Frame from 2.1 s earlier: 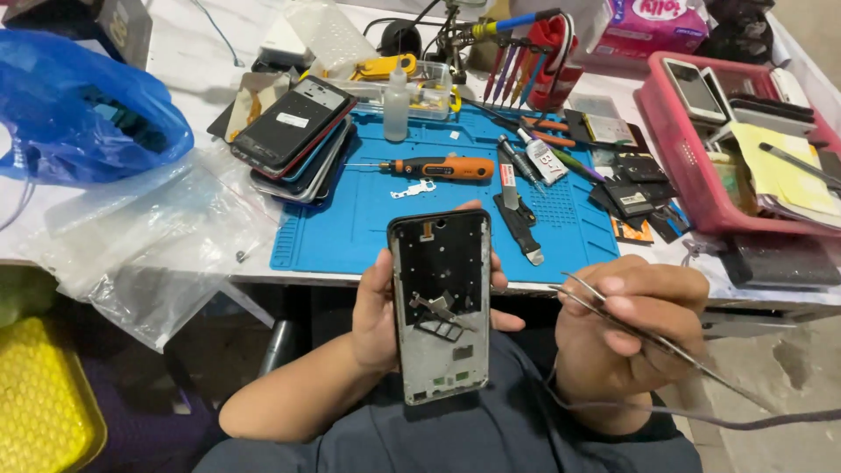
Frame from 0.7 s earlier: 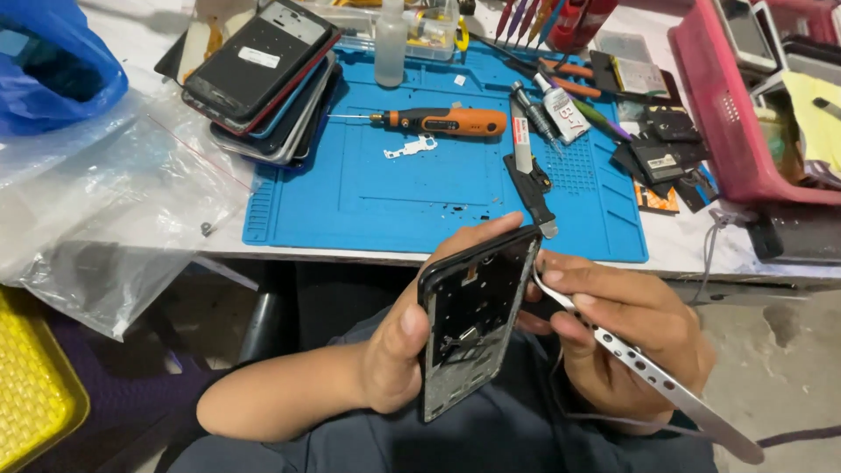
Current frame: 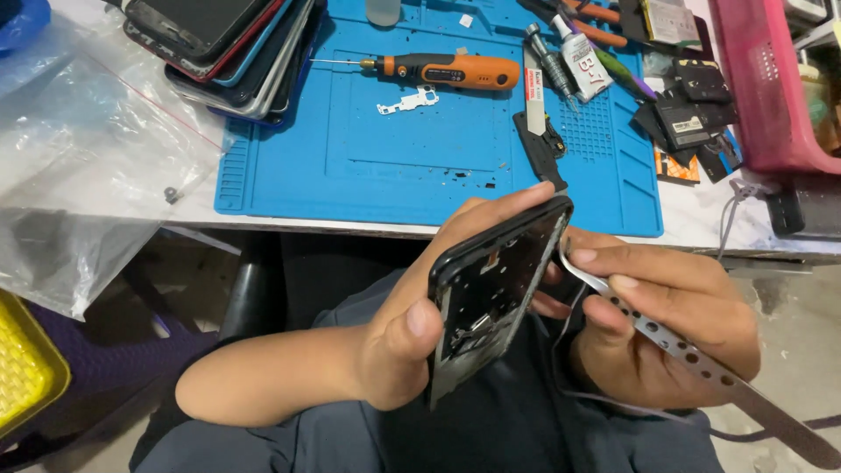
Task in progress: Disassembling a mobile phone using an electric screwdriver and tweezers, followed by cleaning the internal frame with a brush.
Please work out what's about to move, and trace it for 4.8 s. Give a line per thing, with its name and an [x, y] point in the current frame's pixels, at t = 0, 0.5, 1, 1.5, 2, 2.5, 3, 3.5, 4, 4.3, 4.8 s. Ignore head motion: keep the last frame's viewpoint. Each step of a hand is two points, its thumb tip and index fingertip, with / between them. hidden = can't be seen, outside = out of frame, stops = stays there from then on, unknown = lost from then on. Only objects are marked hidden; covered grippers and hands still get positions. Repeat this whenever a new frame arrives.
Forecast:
opened phone frame: [493, 300] [497, 300] [492, 298] [492, 305] [494, 310] [496, 317] [492, 314] [497, 314] [495, 320] [496, 316] [492, 305]
curved metal tweezers: [696, 360] [686, 358] [675, 332] [682, 335] [683, 334] [682, 309] [673, 319] [685, 311] [761, 283] [775, 273] [714, 293]
left hand: [429, 298]/[539, 187] [434, 308]/[540, 201] [430, 291]/[530, 191] [430, 288]/[529, 182] [428, 289]/[527, 181] [436, 279]/[530, 192] [428, 277]/[522, 181] [438, 278]/[534, 186] [440, 248]/[549, 196] [450, 237]/[545, 192] [467, 221]/[544, 177]
right hand: [596, 303]/[624, 281] [596, 299]/[625, 277] [592, 280]/[629, 271] [610, 292]/[636, 274] [604, 281]/[619, 272] [602, 264]/[625, 250] [597, 268]/[623, 258] [602, 256]/[627, 248] [659, 267]/[664, 239] [667, 264]/[666, 234] [602, 254]/[626, 242]

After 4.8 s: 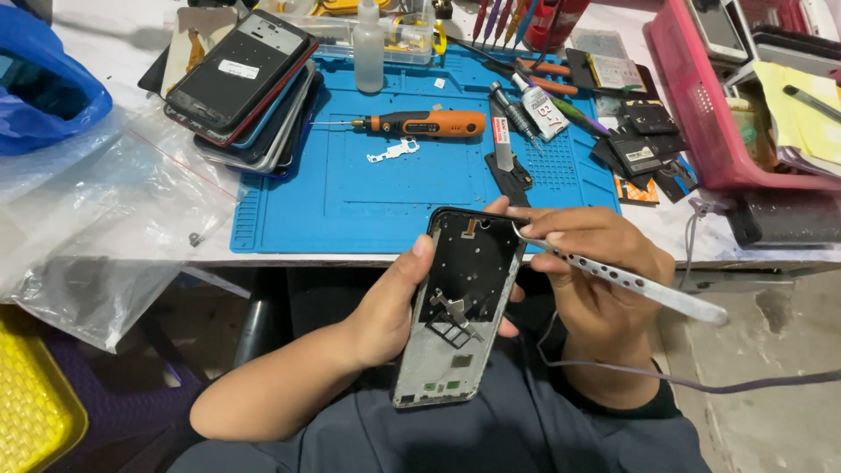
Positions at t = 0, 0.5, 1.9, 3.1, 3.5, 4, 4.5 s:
curved metal tweezers: [620, 277] [641, 267] [639, 242] [553, 296] [542, 301] [542, 296] [533, 300]
left hand: [427, 235]/[498, 202] [427, 250]/[486, 191] [440, 267]/[499, 199] [427, 238]/[507, 199] [425, 245]/[496, 195] [423, 246]/[495, 195] [431, 250]/[502, 201]
right hand: [537, 255]/[552, 244] [562, 254]/[575, 242] [561, 239]/[565, 241] [514, 256]/[511, 243] [505, 265]/[507, 252] [501, 257]/[501, 250] [498, 268]/[497, 258]

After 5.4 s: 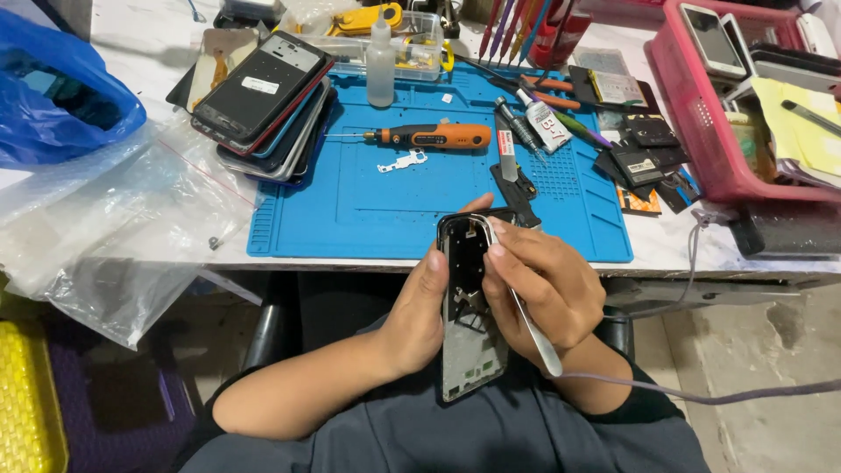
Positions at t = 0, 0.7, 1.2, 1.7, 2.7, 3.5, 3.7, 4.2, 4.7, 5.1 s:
opened phone frame: [470, 309] [471, 310] [472, 310] [474, 309] [473, 310] [462, 307] [455, 299] [464, 304] [455, 290] [446, 273]
curved metal tweezers: [519, 298] [528, 300] [531, 302] [529, 298] [513, 310] [499, 331] [489, 341] [507, 304] [479, 332] [469, 350]
left hand: [439, 254]/[490, 199] [435, 258]/[494, 201] [438, 256]/[496, 203] [441, 257]/[497, 203] [441, 261]/[511, 214] [419, 248]/[498, 208] [414, 244]/[492, 201] [421, 235]/[501, 196] [403, 203]/[495, 201] [387, 212]/[470, 175]
right hand: [491, 271]/[493, 252] [498, 267]/[501, 253] [500, 269]/[504, 254] [498, 266]/[500, 257] [482, 279]/[484, 271] [467, 303]/[467, 296] [453, 314]/[447, 316] [470, 268]/[466, 269] [451, 308]/[437, 309] [441, 321]/[433, 315]

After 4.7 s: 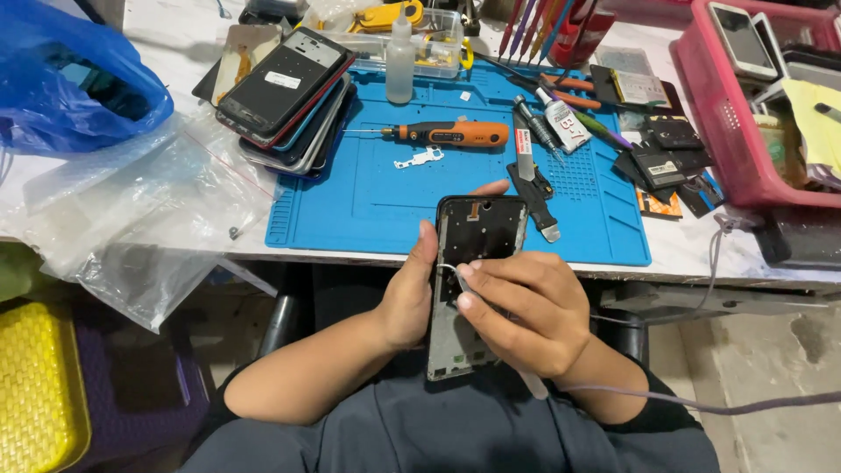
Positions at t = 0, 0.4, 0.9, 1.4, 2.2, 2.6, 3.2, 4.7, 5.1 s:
opened phone frame: [470, 286] [462, 269] [440, 255] [471, 285] stops
curved metal tweezers: [494, 328] [484, 345] [472, 385] [510, 323] [511, 316] stops
left hand: [421, 198]/[514, 198] [406, 206]/[489, 172] [372, 187]/[456, 151] [429, 215]/[501, 206] [434, 222]/[503, 231] [435, 220]/[501, 229] [434, 222]/[506, 229] [437, 210]/[511, 247] [436, 207]/[506, 233]
right hand: [467, 303]/[452, 304] [457, 316]/[448, 310] [431, 354]/[433, 362] [480, 291]/[473, 288] [477, 283]/[475, 277] [478, 278]/[477, 277] [479, 280]/[476, 274] [473, 291]/[476, 288] [471, 288]/[475, 284]

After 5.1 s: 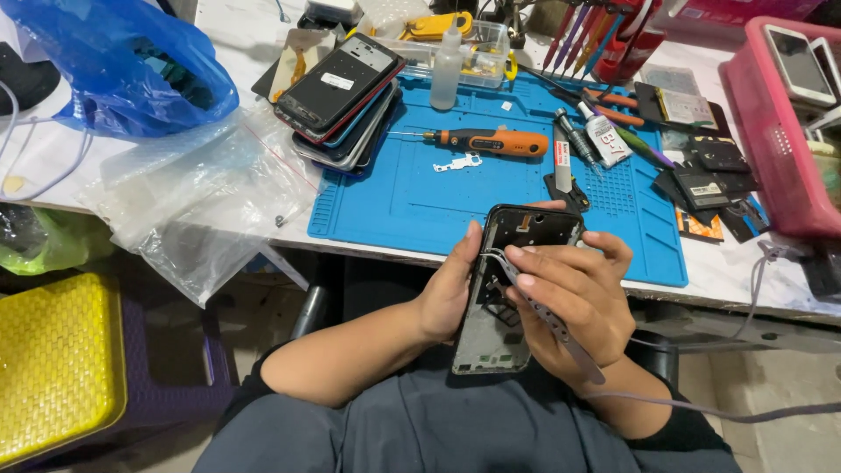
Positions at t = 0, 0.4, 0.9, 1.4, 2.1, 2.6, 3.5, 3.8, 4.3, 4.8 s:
opened phone frame: [506, 290] [506, 290] [506, 292] [506, 278] [485, 259] [477, 246] [408, 210] [438, 224] [505, 148] [506, 156]
curved metal tweezers: [547, 315] [546, 315] [546, 319] [529, 353] [642, 353] [631, 347] [470, 358] [473, 340] [647, 144] [656, 82]
left hand: [477, 207]/[545, 237] [476, 205]/[543, 238] [479, 210]/[541, 246] [466, 212]/[548, 198] [448, 182]/[526, 189] [430, 171]/[495, 154] [346, 206]/[339, 146] [390, 224]/[382, 160] [469, 71]/[522, 60] [477, 72]/[554, 120]
right hand: [507, 286]/[512, 282] [506, 285]/[514, 282] [510, 289]/[514, 288] [496, 322]/[498, 318] [624, 343]/[639, 332] [612, 338]/[605, 310] [444, 329]/[425, 320] [464, 319]/[426, 299] [642, 116]/[611, 112] [681, 43]/[632, 70]

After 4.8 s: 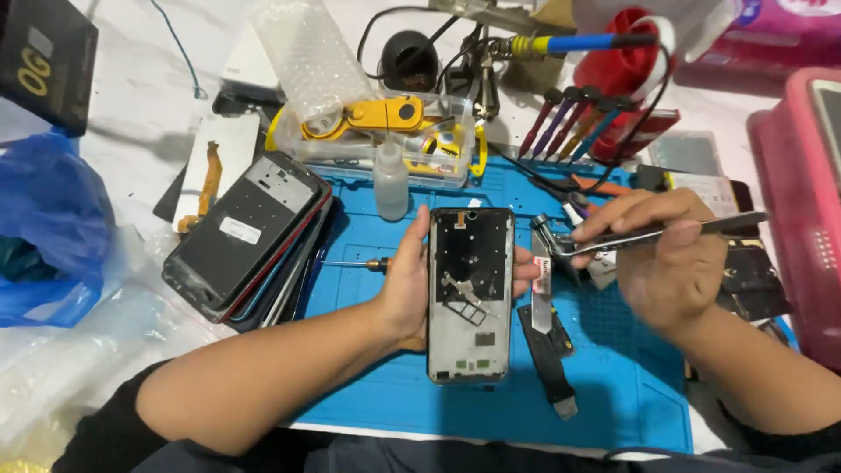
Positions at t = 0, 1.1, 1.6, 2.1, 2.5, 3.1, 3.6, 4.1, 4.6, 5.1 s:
opened phone frame: [470, 294] [457, 254] [441, 232] [473, 240] [476, 277] stops
curved metal tweezers: [657, 234] [569, 285] [525, 342] [551, 330] stops
purple and green toothbrush: [650, 242] [650, 242] [650, 242] [624, 217] [620, 193] [551, 216] [551, 254] [557, 228] stops
small translucent squeeze bottle: [390, 181] [390, 181] [390, 181] [390, 181] [390, 181] [394, 167] [423, 172] [383, 164] [408, 188] [409, 189]
left hand: [425, 203]/[527, 255] [407, 216]/[475, 187] [376, 198]/[434, 157] [438, 192]/[448, 146] [422, 198]/[446, 183] [407, 185]/[367, 111] [425, 195]/[436, 133] [371, 151]/[410, 149] [433, 165]/[437, 182] [437, 168]/[438, 188]
right hand: [688, 220]/[622, 225] [513, 281]/[522, 278] [545, 349]/[549, 347] [651, 232]/[650, 213] [665, 208]/[664, 204] [554, 221]/[559, 210] [574, 254]/[562, 242] [557, 236]/[585, 225] stops

